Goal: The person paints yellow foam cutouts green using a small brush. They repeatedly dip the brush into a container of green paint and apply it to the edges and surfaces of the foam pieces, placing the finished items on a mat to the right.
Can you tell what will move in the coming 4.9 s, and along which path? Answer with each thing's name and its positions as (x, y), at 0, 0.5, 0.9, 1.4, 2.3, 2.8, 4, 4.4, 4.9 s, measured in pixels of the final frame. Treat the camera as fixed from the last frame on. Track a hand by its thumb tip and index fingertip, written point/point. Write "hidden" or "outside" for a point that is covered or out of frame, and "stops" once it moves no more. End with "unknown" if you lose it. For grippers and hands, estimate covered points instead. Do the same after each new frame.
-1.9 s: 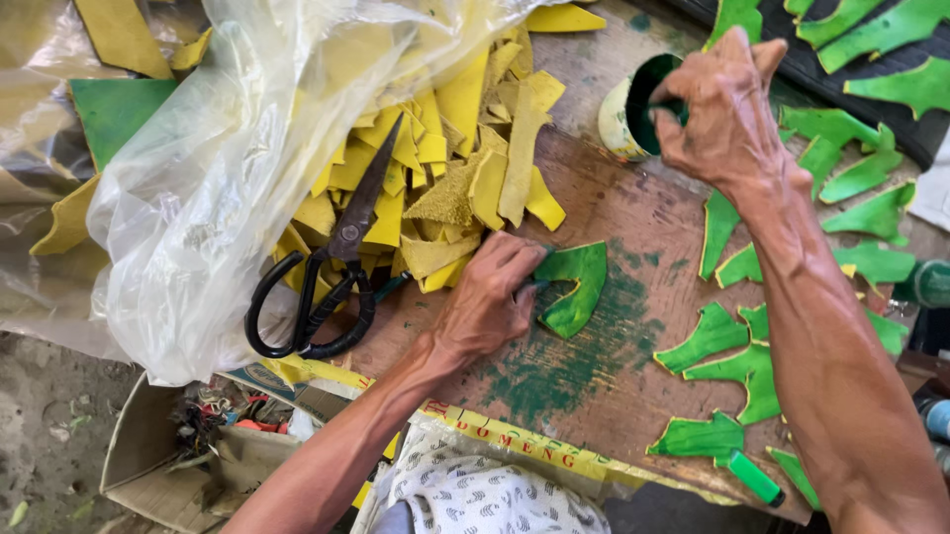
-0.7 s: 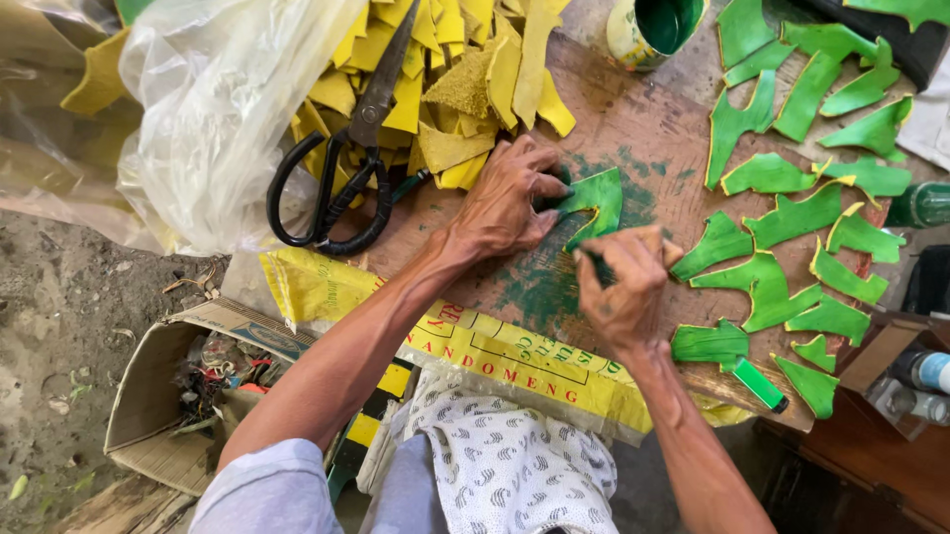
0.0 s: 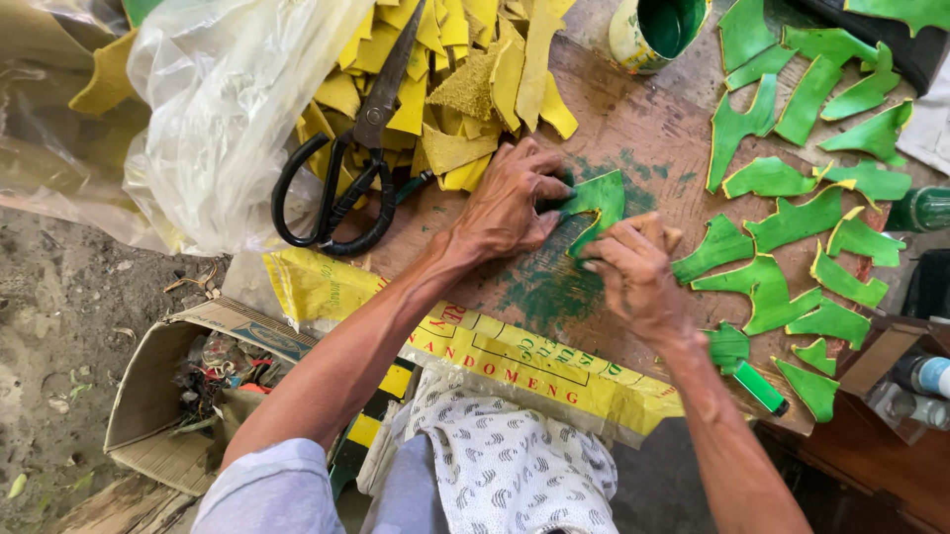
V-shaped green foam cutout: (606, 200) (605, 210) (605, 219) (607, 219) (605, 239) (607, 241) (611, 234) (585, 237) (592, 258)
small green-stained paint applicator: (591, 258) (611, 255) (612, 270) (601, 270) (599, 293) (652, 238) (673, 196) (596, 248) (649, 218)
left hand: (556, 221)/(571, 196) (554, 221)/(571, 196) (555, 223)/(572, 198) (555, 226)/(567, 207) (549, 229)/(568, 209) (551, 231)/(561, 210) (554, 226)/(554, 210) (557, 253)/(562, 224) (557, 220)/(608, 168)
right hand: (593, 259)/(591, 258) (607, 255)/(603, 253) (605, 268)/(612, 259) (595, 246)/(600, 246) (593, 281)/(595, 282) (630, 235)/(637, 237) (661, 196)/(671, 187) (590, 243)/(591, 239) (647, 219)/(653, 209)

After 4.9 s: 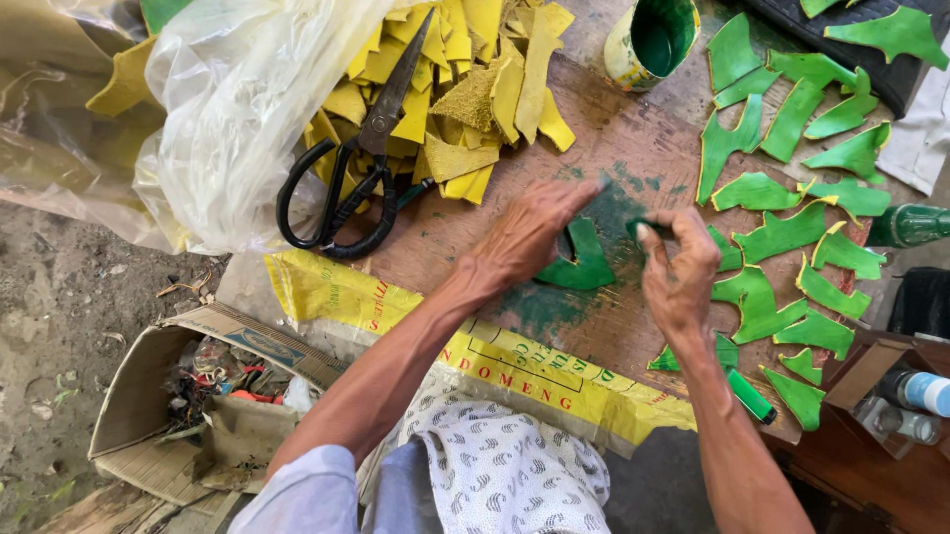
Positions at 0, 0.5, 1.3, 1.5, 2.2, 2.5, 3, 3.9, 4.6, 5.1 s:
V-shaped green foam cutout: (588, 266) (567, 267) (572, 265) (568, 258) (572, 263) (567, 264) (559, 255) (559, 256) (559, 256) (569, 234)
small green-stained paint applicator: (643, 228) (623, 276) (619, 240) (590, 274) (622, 220) (639, 215) (577, 298) (622, 228) (624, 250) (556, 270)
left hand: (555, 229)/(603, 179) (525, 249)/(568, 191) (577, 304)/(545, 217) (576, 299)/(546, 214) (576, 306)/(542, 220) (567, 301)/(534, 216) (506, 238)/(537, 182) (513, 228)/(539, 176) (543, 296)/(533, 224) (516, 270)/(506, 199)
right hand: (640, 229)/(646, 220) (613, 280)/(619, 273) (600, 245)/(606, 243) (590, 250)/(594, 251) (597, 226)/(607, 224) (622, 216)/(633, 209) (569, 303)/(575, 293) (598, 230)/(607, 228) (617, 250)/(621, 245) (551, 266)/(556, 259)

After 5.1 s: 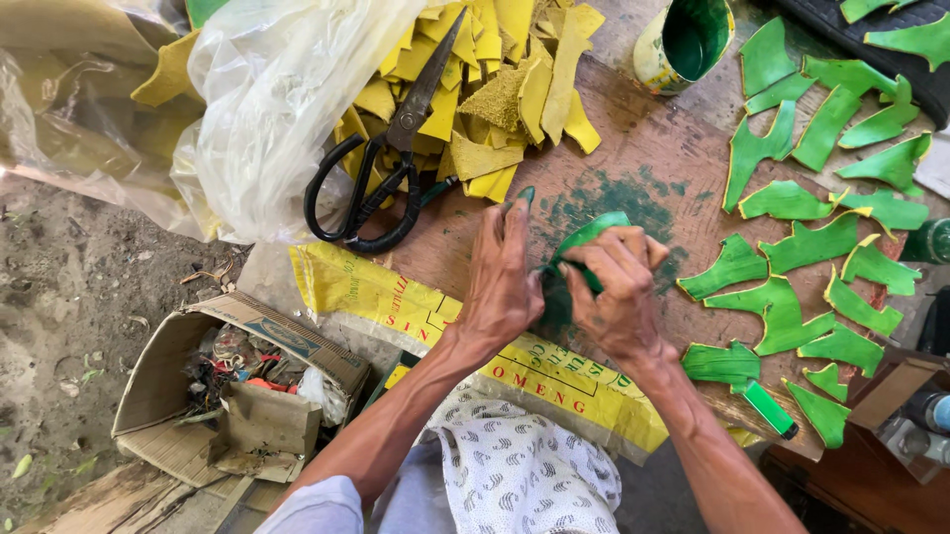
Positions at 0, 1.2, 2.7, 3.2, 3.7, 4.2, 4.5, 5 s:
V-shaped green foam cutout: (586, 237) (613, 233) outside outside outside hidden hidden hidden
short green foam strip: hidden hidden hidden hidden outside (607, 246) (610, 240) (595, 244)
small green-stained paint applicator: (573, 273) (703, 215) (677, 236) (668, 225) (669, 221) (707, 222) (658, 238) (602, 260)
left hand: (533, 272)/(525, 200) (596, 249)/(606, 180) outside outside outside (609, 183)/(607, 182) (581, 299)/(598, 280) (560, 330)/(573, 311)
right hand: (568, 268)/(573, 261) (708, 218)/(717, 222) (673, 234)/(685, 230) (666, 229)/(678, 224) (666, 219)/(677, 219) (710, 218)/(715, 218) (659, 237)/(665, 232) (597, 260)/(601, 251)

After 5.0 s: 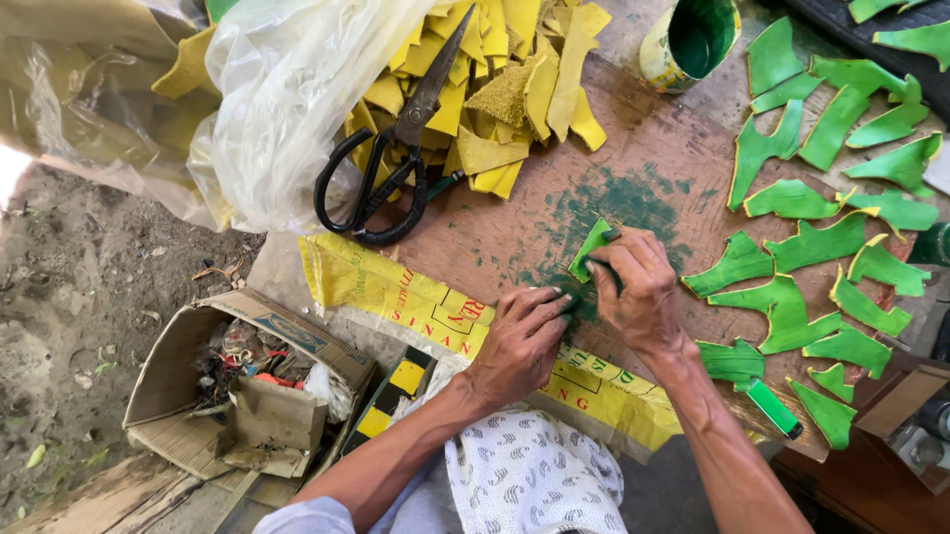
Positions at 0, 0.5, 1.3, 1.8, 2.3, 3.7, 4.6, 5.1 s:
small green-stained paint applicator: (597, 267) (598, 260) (611, 264) (606, 269) (615, 260) (653, 290) (632, 231) (644, 219)
left hand: (555, 336)/(567, 317) (553, 337)/(566, 317) (555, 335)/(568, 315) (599, 287)/(585, 260) (598, 288)/(578, 265) (570, 266)/(593, 215) (574, 295)/(553, 243) (572, 294)/(552, 246)
right hand: (593, 267)/(596, 258) (585, 262)/(593, 251) (596, 269)/(601, 255) (597, 259)/(603, 254) (612, 247)/(620, 241) (654, 289)/(664, 283) (606, 226)/(616, 221) (624, 210)/(632, 209)

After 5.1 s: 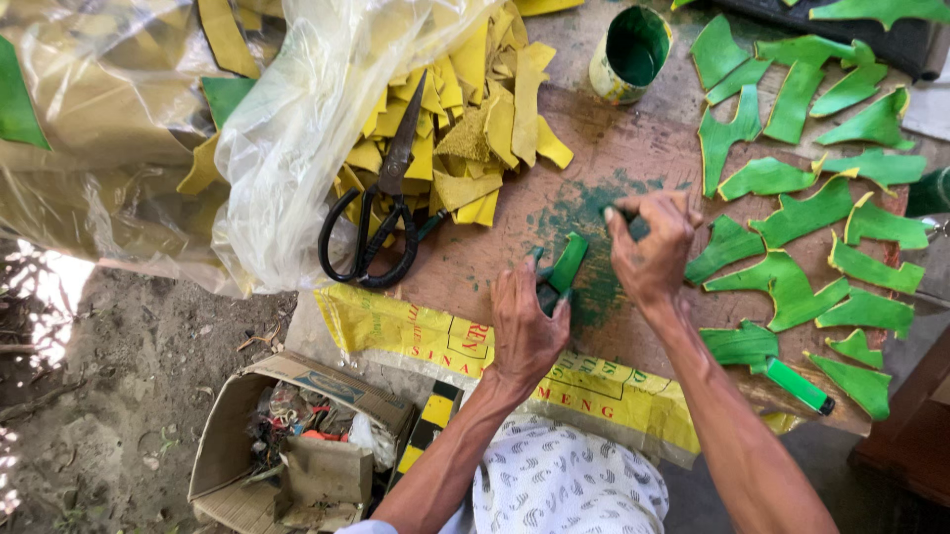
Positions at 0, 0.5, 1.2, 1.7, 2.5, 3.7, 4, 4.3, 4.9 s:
short green foam strip: (567, 264) (580, 217) outside outside outside hidden hidden hidden hidden
long tapered green foam cutout: hidden hidden hidden hidden hidden (595, 213) (593, 211) (616, 235) (587, 225)
small green-stained paint applicator: (617, 217) (656, 232) outside outside (575, 63) (614, 215) (600, 241) (667, 178) (653, 41)
left hand: (562, 300)/(532, 257) (569, 260)/(551, 200) outside outside (223, 18)/(194, 4) (581, 265)/(568, 228) (587, 270)/(566, 221) (583, 228)/(600, 198) (616, 270)/(621, 242)
right hand: (597, 212)/(604, 209) (657, 234)/(669, 228) outside outside (573, 61)/(585, 54) (612, 216)/(619, 204) (602, 234)/(608, 223) (666, 175)/(674, 168) (653, 55)/(656, 38)

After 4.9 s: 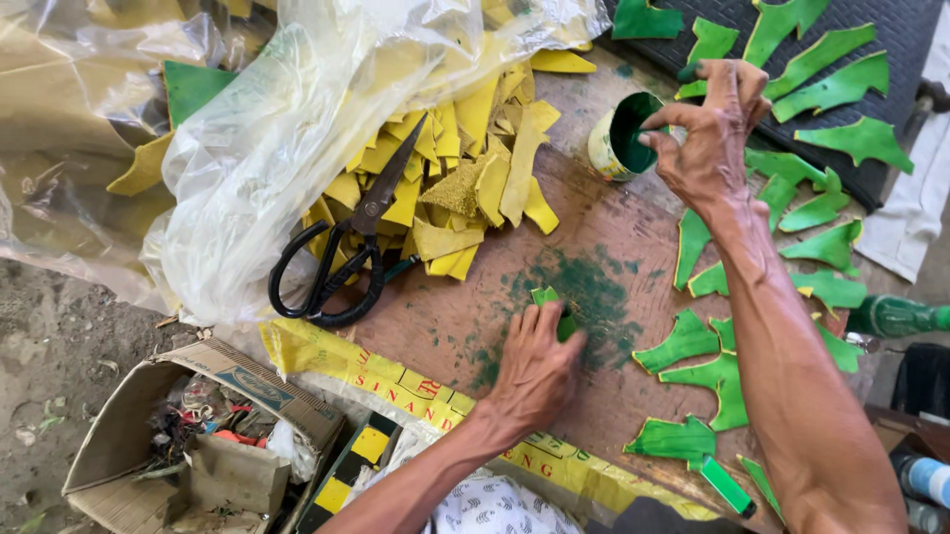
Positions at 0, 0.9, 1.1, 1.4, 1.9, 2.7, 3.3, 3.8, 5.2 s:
long tapered green foam cutout: (549, 307) (538, 328) (541, 324) (539, 321) (535, 331) (535, 331) (541, 325) (550, 322) (552, 329)
small green-stained paint applicator: (647, 135) (635, 144) (643, 137) (611, 210) (552, 343) (537, 353) (566, 349) (563, 345) (639, 275)
left hand: (569, 359)/(579, 335) (501, 370)/(501, 340) (501, 369)/(502, 335) (498, 363)/(497, 331) (482, 357)/(475, 322) (482, 359)/(475, 327) (507, 364)/(499, 324) (508, 363)/(505, 338) (508, 356)/(498, 352)
right hand: (644, 148)/(650, 134) (631, 160)/(633, 149) (636, 141)/(647, 138) (602, 261)/(616, 255) (535, 340)/(546, 331) (527, 349)/(536, 342) (563, 338)/(573, 341) (556, 330)/(562, 329) (640, 277)/(644, 272)

